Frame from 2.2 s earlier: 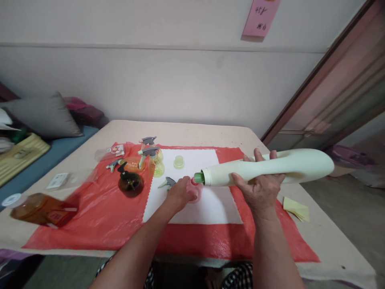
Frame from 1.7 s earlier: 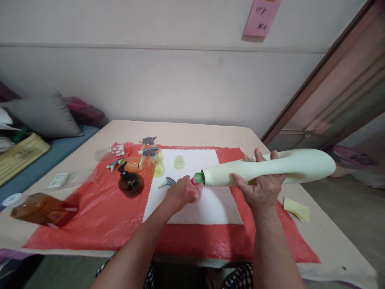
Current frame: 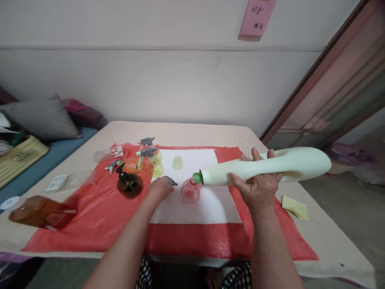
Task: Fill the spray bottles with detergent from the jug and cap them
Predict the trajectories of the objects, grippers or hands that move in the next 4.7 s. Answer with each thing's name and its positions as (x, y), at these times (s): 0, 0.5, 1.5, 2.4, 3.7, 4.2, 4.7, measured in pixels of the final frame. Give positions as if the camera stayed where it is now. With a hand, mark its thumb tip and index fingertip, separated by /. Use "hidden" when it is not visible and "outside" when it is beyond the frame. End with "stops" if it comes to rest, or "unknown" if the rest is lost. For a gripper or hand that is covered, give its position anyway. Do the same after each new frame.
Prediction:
pale green detergent jug: (272, 165) (271, 165) (245, 173) (236, 163) (227, 162) stops
grey trigger spray head: (170, 181) (159, 156) (163, 155) (194, 172) (201, 167) (197, 164) (189, 160)
left hand: (170, 189)/(169, 187) (167, 160)/(165, 162) (174, 161)/(171, 160) (197, 182)/(196, 178) (201, 199)/(194, 183) (198, 200)/(190, 184) (194, 198)/(188, 180)
right hand: (229, 171)/(241, 156) (229, 171)/(241, 156) (260, 165)/(256, 167) (273, 167)/(257, 160) (194, 178)/(199, 172) (193, 178)/(195, 168) (192, 182)/(194, 167)

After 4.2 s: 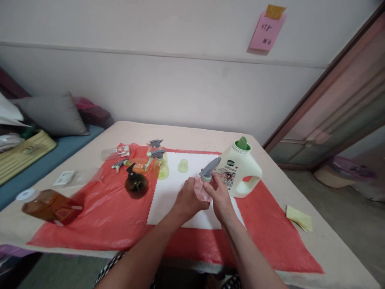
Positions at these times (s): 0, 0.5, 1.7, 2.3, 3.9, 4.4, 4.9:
pink translucent spray bottle: (202, 191) (198, 190) hidden (209, 214) hidden hidden hidden
grey trigger spray head: (209, 169) (201, 164) (207, 172) (216, 181) hidden hidden hidden
right hand: (204, 181)/(205, 172) (203, 185)/(204, 171) (233, 176)/(218, 174) (212, 190)/(208, 167) unknown

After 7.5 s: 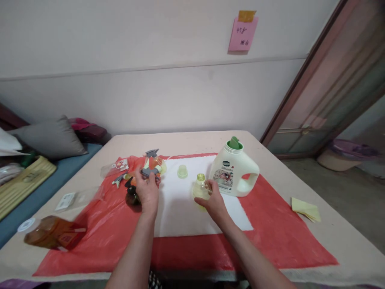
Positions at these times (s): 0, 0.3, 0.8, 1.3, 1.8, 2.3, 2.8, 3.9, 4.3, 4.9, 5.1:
pale green detergent jug: (232, 169) (232, 169) (232, 169) (232, 168) (256, 173) (260, 176) (262, 180) (272, 179) (275, 178) stops
yellow translucent spray bottle: (200, 192) (191, 195) (189, 202) (191, 199) (195, 192) (192, 196) stops
grey trigger spray head: (149, 172) (165, 182) (170, 191) stops
left hand: (153, 173)/(145, 166) (170, 183)/(166, 179) (177, 197)/(177, 180) (195, 207)/(191, 191) (199, 199)/(192, 184) (224, 193)/(215, 189) (214, 177)/(211, 177) stops
right hand: (196, 197)/(205, 182) (189, 206)/(194, 186) (225, 183)/(227, 180) (264, 163)/(242, 157) (247, 169)/(258, 154) (240, 176)/(245, 163) (234, 183)/(245, 165) (227, 185)/(243, 159) stops

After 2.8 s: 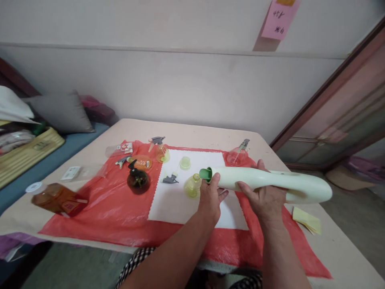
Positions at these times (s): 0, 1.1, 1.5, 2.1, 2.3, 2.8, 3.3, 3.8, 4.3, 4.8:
pale green detergent jug: (269, 182) (280, 182) (285, 182) (286, 182) stops
right hand: (238, 180)/(253, 165) (232, 182)/(253, 157) (232, 181)/(254, 157) stops

